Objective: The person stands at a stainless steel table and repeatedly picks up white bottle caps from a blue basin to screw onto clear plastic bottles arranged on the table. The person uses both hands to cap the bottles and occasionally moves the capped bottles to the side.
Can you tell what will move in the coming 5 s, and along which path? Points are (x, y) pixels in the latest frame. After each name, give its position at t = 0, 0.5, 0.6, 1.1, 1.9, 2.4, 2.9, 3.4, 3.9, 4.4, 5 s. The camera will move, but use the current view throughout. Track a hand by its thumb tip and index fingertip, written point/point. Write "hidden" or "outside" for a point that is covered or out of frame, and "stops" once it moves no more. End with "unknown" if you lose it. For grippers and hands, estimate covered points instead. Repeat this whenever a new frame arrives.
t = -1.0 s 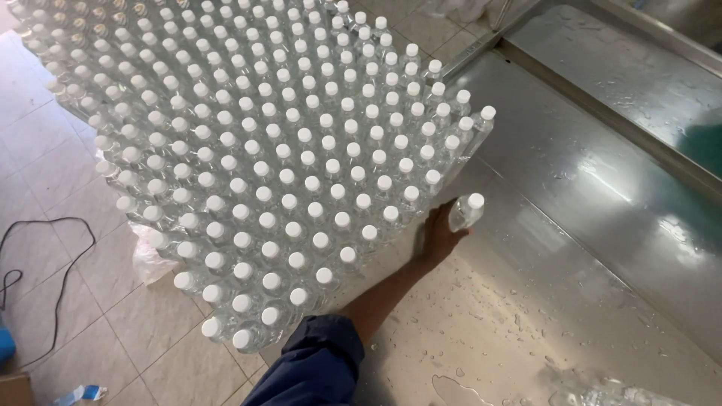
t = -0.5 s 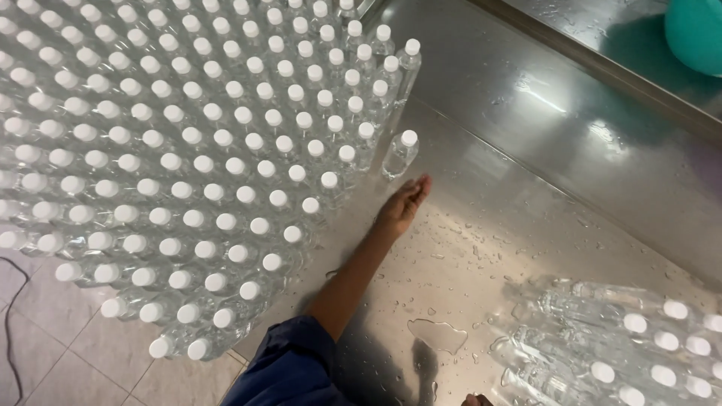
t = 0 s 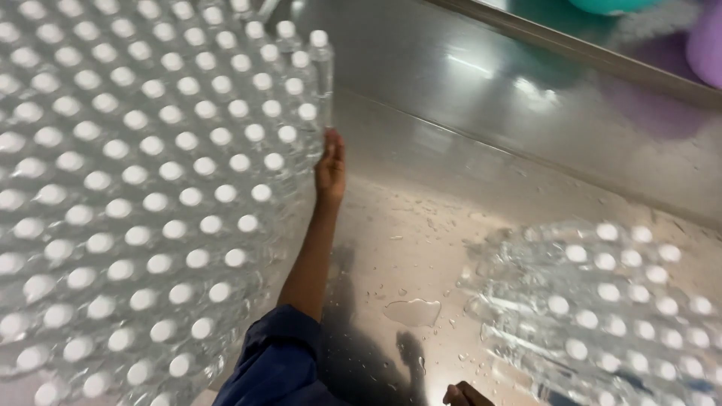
clear bottle with white cap: hidden (560, 337) (560, 337) (485, 356) (403, 400) outside outside (423, 352) (347, 139) (344, 128) hidden
left hand: (329, 146)/(326, 131) (346, 166)/(347, 150) (367, 204)/(371, 188) (426, 376)/(422, 309) (411, 389)/(412, 368) outside/(419, 389) outside (410, 352)/(438, 337) (363, 156)/(333, 130) (361, 152)/(360, 135) (339, 165)/(343, 153)

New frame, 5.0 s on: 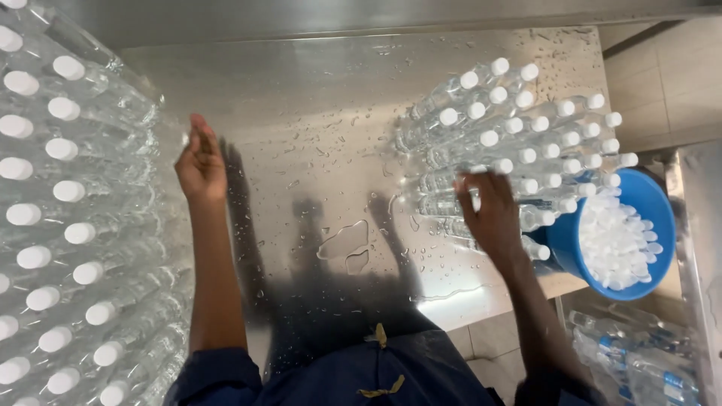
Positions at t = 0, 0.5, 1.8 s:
clear bottle with white cap: (423, 132) (408, 163) (354, 293)
left hand: (194, 137)/(193, 121) (365, 242)/(347, 209) (355, 328)/(371, 282)
right hand: (451, 188)/(457, 187) (411, 161)/(425, 149) (394, 274)/(395, 255)

